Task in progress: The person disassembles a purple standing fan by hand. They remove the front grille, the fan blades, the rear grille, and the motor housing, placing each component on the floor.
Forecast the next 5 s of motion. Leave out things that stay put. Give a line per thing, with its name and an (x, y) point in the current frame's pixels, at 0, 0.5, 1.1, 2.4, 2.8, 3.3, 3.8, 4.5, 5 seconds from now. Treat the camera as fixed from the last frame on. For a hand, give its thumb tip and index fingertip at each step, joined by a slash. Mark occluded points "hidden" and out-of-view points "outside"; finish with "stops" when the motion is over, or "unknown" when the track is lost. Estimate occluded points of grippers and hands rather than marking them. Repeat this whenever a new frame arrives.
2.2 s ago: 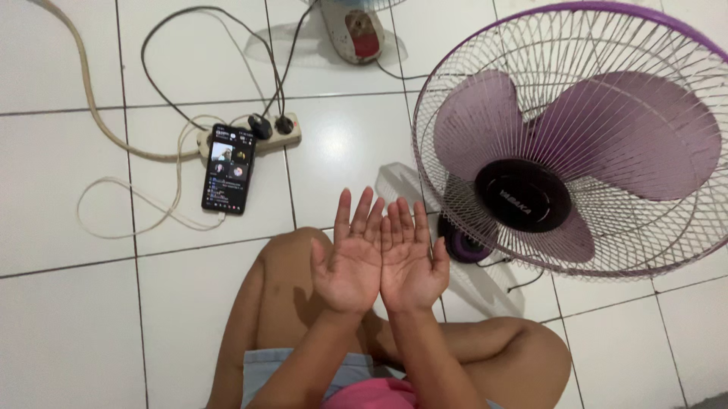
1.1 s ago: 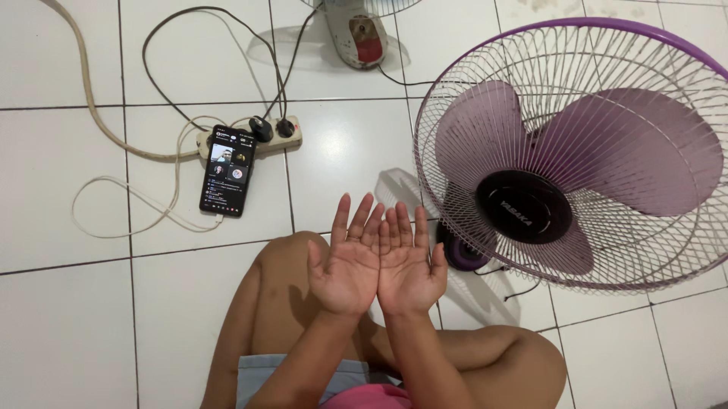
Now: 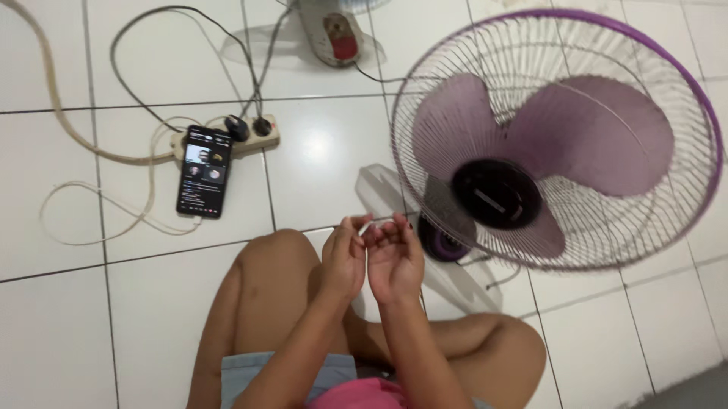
purple standing fan: (523, 153) (523, 153) (500, 143) (563, 147) (567, 155) (578, 157) (586, 164) (567, 161) (579, 170)
white wire front grille with black center: (496, 193) (496, 193) (486, 185) (547, 170) (546, 174) (560, 176) (579, 184) (550, 179) (567, 191)
left hand: (344, 222)/(355, 234) (438, 244)/(400, 217) (512, 249)/(460, 199) (611, 259)/(670, 234) (584, 244)/(582, 245) (587, 256)/(622, 248) (599, 251)/(606, 244) (569, 251)/(581, 246) (566, 257)/(573, 256)
right hand: (409, 225)/(398, 217) (585, 280)/(600, 261) (582, 245)/(572, 224) (568, 251)/(582, 241) (561, 260)/(569, 253) (557, 264)/(572, 253) (574, 259)/(591, 259) (573, 259)/(585, 254) (592, 265)/(606, 249)

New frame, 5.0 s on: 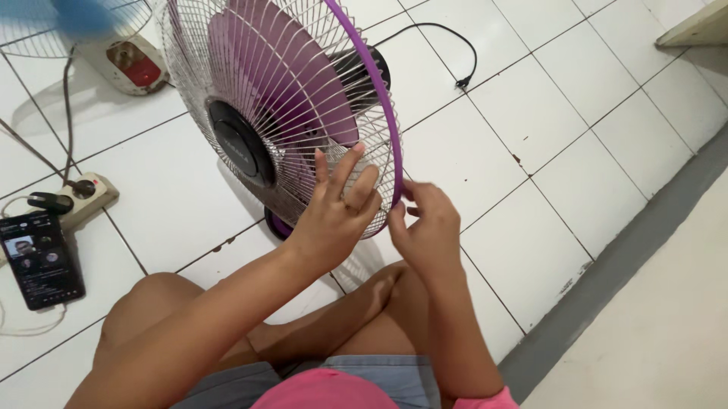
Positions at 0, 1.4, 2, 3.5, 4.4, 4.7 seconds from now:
white wire front grille with black center: (241, 143) (240, 137) (232, 127) (236, 132) (234, 139) (235, 138)
left hand: (368, 203)/(370, 199) (369, 187)/(363, 193) (320, 236)/(288, 224) (363, 226)/(328, 216) (362, 231)/(354, 227) (360, 230)/(352, 228)
right hand: (396, 200)/(400, 179) (376, 249)/(371, 233) (357, 245)/(355, 235) (362, 226)/(372, 222) (368, 235)/(373, 213) (370, 236)/(373, 207)

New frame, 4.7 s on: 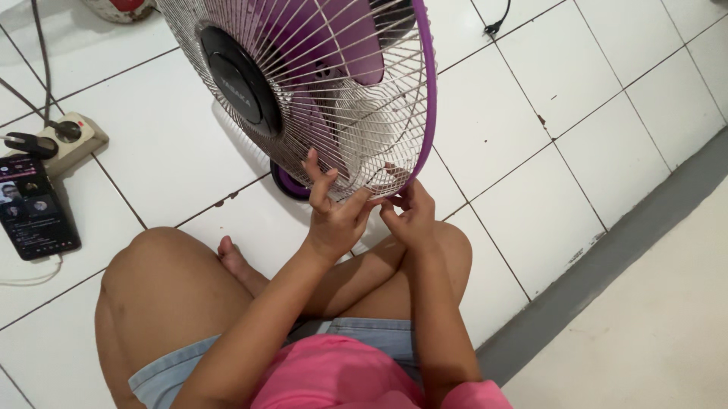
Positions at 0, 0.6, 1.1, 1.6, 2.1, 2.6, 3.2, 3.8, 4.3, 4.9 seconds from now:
purple standing fan: (324, 66) (319, 60) (320, 56) (325, 54) (330, 56) (344, 59) (345, 52) (348, 48) (349, 53) (339, 54)
white wire front grille with black center: (240, 81) (237, 79) (239, 75) (237, 72) (237, 75) (248, 75) (246, 71) (249, 66) (250, 74) (244, 74)
left hand: (378, 196)/(369, 193) (373, 198)/(363, 195) (370, 202)/(358, 198) (370, 200)/(358, 197) (367, 203)/(358, 200) (374, 202)/(367, 200) (369, 201)/(380, 200) (376, 198)/(382, 193) (378, 206)/(384, 197) (370, 195)/(378, 191)
right hand: (385, 200)/(391, 169) (384, 203)/(385, 170) (380, 207)/(377, 176) (390, 189)/(412, 157) (391, 193)/(411, 168) (396, 191)/(423, 162) (392, 183)/(420, 155) stops

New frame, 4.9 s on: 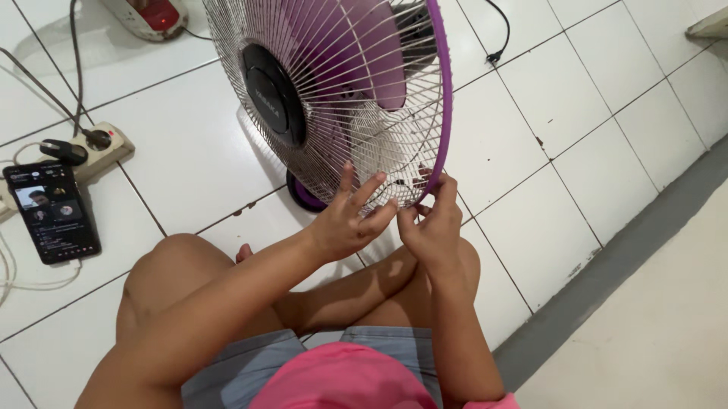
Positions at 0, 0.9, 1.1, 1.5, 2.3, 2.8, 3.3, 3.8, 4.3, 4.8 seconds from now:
purple standing fan: (347, 80) (348, 79) (352, 80) (347, 68) (333, 46) stops
white wire front grille with black center: (273, 94) (275, 95) (272, 106) (241, 153) (227, 168) (182, 144) (105, 156) outside outside outside
left hand: (382, 208)/(392, 203) (382, 206)/(376, 211) (377, 222)/(365, 225) (373, 211)/(368, 206) (349, 231)/(351, 229) (218, 228)/(202, 215) (38, 236)/(3, 217) outside outside outside
right hand: (403, 200)/(427, 173) (415, 200)/(431, 165) (432, 193)/(446, 156) (423, 193)/(442, 161) (365, 212)/(367, 217) (328, 180)/(337, 180) (285, 160)/(297, 155) (86, 314)/(92, 319) (48, 308)/(52, 306) outside

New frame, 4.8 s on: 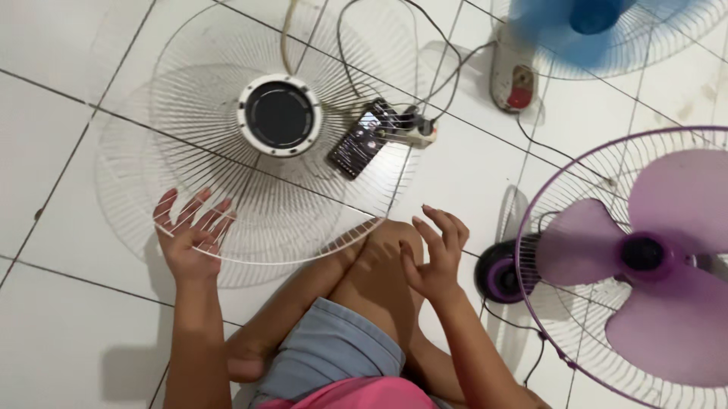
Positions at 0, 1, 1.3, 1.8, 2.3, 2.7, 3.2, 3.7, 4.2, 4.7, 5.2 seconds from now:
purple standing fan: (639, 254) (639, 254) (639, 254) (639, 254) (639, 254) (639, 254) (639, 254) (639, 254) (639, 254) (605, 281) (586, 268)
white wire front grille with black center: (280, 115) (207, 150) (197, 156) (194, 158) (195, 159) (212, 175) stops
left hand: (203, 235)/(171, 191) (191, 262)/(155, 246) (196, 264)/(156, 252) (199, 265)/(159, 256) (199, 259)/(165, 261) (259, 257)/(220, 272) (430, 250)/(414, 207) (523, 296)/(531, 277) (492, 258)/(489, 240) (491, 285)/(497, 254) (483, 302)/(489, 260)
right hand: (405, 240)/(414, 221) (368, 227)/(370, 202) (359, 215)/(363, 194) (351, 209)/(354, 187) (352, 214)/(354, 191) (355, 214)/(355, 193) (447, 233)/(454, 213) (550, 307)/(564, 297) (484, 305)/(482, 300) (482, 315)/(506, 310) (492, 316)/(515, 311)

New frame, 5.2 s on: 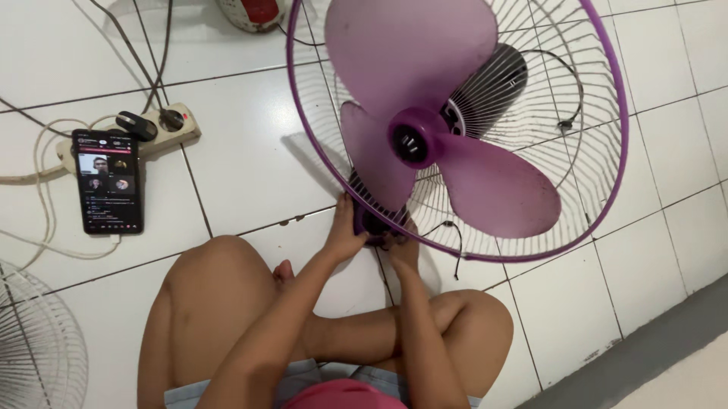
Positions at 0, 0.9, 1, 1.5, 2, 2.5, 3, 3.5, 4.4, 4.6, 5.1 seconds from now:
purple standing fan: (427, 136) (433, 156) (426, 158) (418, 148) (429, 144) (418, 151) (416, 146) (413, 153) (419, 159) (432, 151) (453, 155)
left hand: (366, 234)/(346, 191) (426, 170)/(440, 144) (416, 168)/(436, 145) (410, 167)/(414, 127) (471, 149)/(405, 133) (465, 148)/(402, 144) (458, 148)/(402, 142) (455, 146)/(402, 145) (435, 158)/(388, 145) (371, 173)/(366, 177) (383, 192)/(380, 189)
right hand: (387, 235)/(404, 214) (441, 170)/(404, 153) (436, 172)/(412, 157) (415, 155)/(406, 158) (420, 158)/(406, 177) (436, 157)/(416, 175) (440, 158)/(420, 173) (442, 163)/(424, 177) (372, 228)/(372, 239) (376, 235)/(417, 223) (373, 221)/(429, 195)

